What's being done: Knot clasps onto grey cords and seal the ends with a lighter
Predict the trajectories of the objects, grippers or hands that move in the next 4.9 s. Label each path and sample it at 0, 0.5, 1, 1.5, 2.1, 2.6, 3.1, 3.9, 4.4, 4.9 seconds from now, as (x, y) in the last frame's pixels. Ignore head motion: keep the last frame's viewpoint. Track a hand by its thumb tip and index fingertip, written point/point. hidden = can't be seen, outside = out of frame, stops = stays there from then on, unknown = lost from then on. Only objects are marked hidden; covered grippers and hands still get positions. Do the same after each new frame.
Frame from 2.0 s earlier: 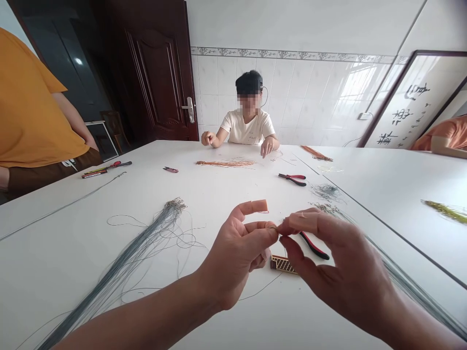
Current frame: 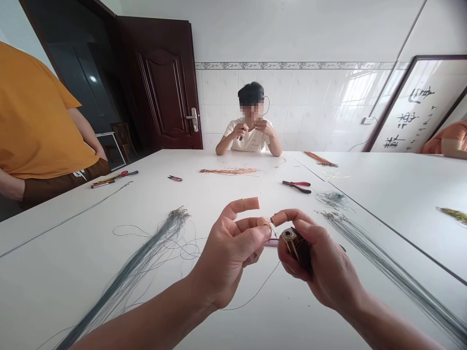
red and gold lighter: (296, 249) (293, 255) (294, 256) (322, 227) (273, 273) (280, 277) stops
grey cord with clasp: (261, 288) (263, 296) (265, 296) (264, 290) (254, 298) (253, 299) (257, 299) (255, 299) (277, 243) (261, 302)
left hand: (270, 227)/(258, 205) (273, 230)/(263, 211) (273, 232)/(264, 211) (272, 230)/(261, 209) (269, 232)/(255, 205) (270, 235)/(255, 209) (276, 237)/(258, 213) (275, 237)/(255, 210) (282, 242)/(259, 213) (285, 244)/(263, 215)
right hand: (289, 221)/(275, 227) (287, 224)/(273, 237) (289, 227)/(274, 239) (331, 195)/(296, 207) (278, 269)/(272, 265) (291, 247)/(293, 219) (289, 249)/(290, 222) (287, 248)/(289, 227) (288, 251)/(289, 239) (287, 247)/(293, 242)

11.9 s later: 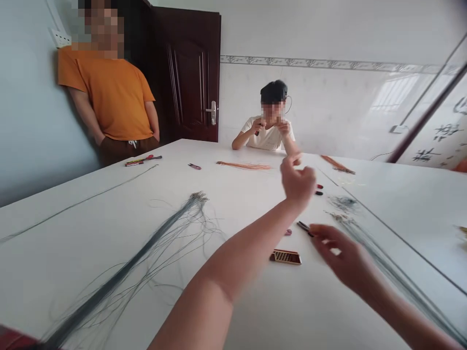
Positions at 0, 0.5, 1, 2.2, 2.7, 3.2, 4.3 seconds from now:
grey cord with clasp: (228, 238) hidden hidden (186, 260) hidden hidden hidden
grey cord with clasp: hidden hidden hidden hidden hidden (193, 250) (210, 236)
right hand: (314, 238)/(311, 228) (197, 263)/(194, 270) (187, 240)/(180, 229) (222, 251)/(212, 242) (222, 250)/(212, 247) (221, 250)/(211, 250) (329, 170)/(338, 151)

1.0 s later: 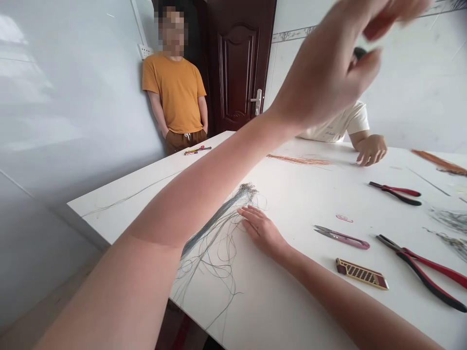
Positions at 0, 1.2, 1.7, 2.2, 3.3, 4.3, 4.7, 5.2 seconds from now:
grey cord with clasp: hidden hidden hidden (244, 232) (302, 224) (326, 218) (329, 217) (331, 211)
right hand: (244, 222)/(236, 211) (280, 241)/(268, 229) (278, 240)/(268, 234) (278, 239)/(268, 237) outside outside outside unknown

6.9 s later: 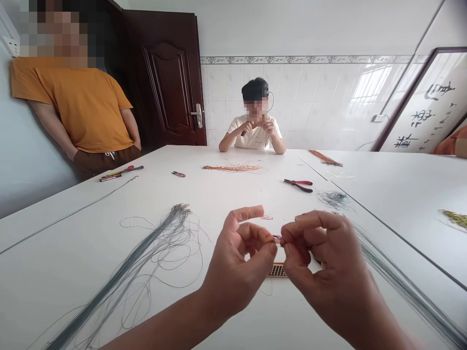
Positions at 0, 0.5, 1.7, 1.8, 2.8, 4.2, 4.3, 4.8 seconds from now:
grey cord with clasp: (269, 292) (272, 291) (272, 299) (272, 299) (269, 304) (272, 305) stops
left hand: (279, 241)/(260, 214) (274, 244)/(262, 214) (280, 241)/(265, 217) (280, 242)/(265, 218) (277, 241)/(266, 217) (283, 249)/(268, 223) stops
right hand: (289, 250)/(293, 235) (287, 253)/(284, 219) (289, 256)/(282, 238) (290, 256)/(283, 239) (287, 259)/(281, 234) (291, 261)/(284, 253) (290, 261)/(283, 249) (290, 260)/(282, 237)

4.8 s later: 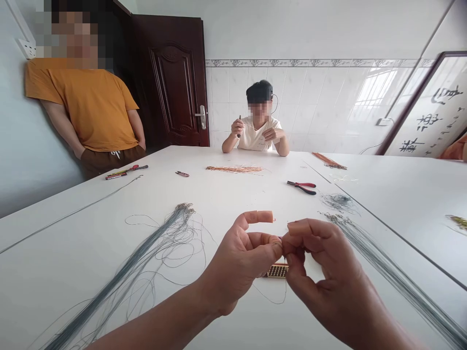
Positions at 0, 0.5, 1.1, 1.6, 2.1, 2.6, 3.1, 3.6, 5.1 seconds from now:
red and gold lighter: (277, 271) (277, 271) (277, 271) (275, 270) (277, 254) (294, 241) (296, 241) (295, 243) (303, 258)
grey cord with clasp: (278, 303) (278, 305) (271, 298) (269, 299) (269, 300) (270, 303) (273, 304) (276, 309) (271, 300)
left hand: (287, 244)/(272, 220) (284, 248)/(272, 221) (271, 235)/(261, 210) (266, 233)/(259, 207) (268, 234)/(260, 208) (268, 236)/(260, 210) (271, 242)/(264, 217) (279, 246)/(271, 222) (271, 229)/(260, 207)
right hand: (295, 258)/(288, 235) (303, 240)/(301, 217) (299, 225)/(291, 214) (284, 283)/(264, 261) (278, 259)/(267, 243) (286, 249)/(273, 223) (280, 245)/(278, 217) (281, 243)/(279, 215) (298, 220)/(278, 222)

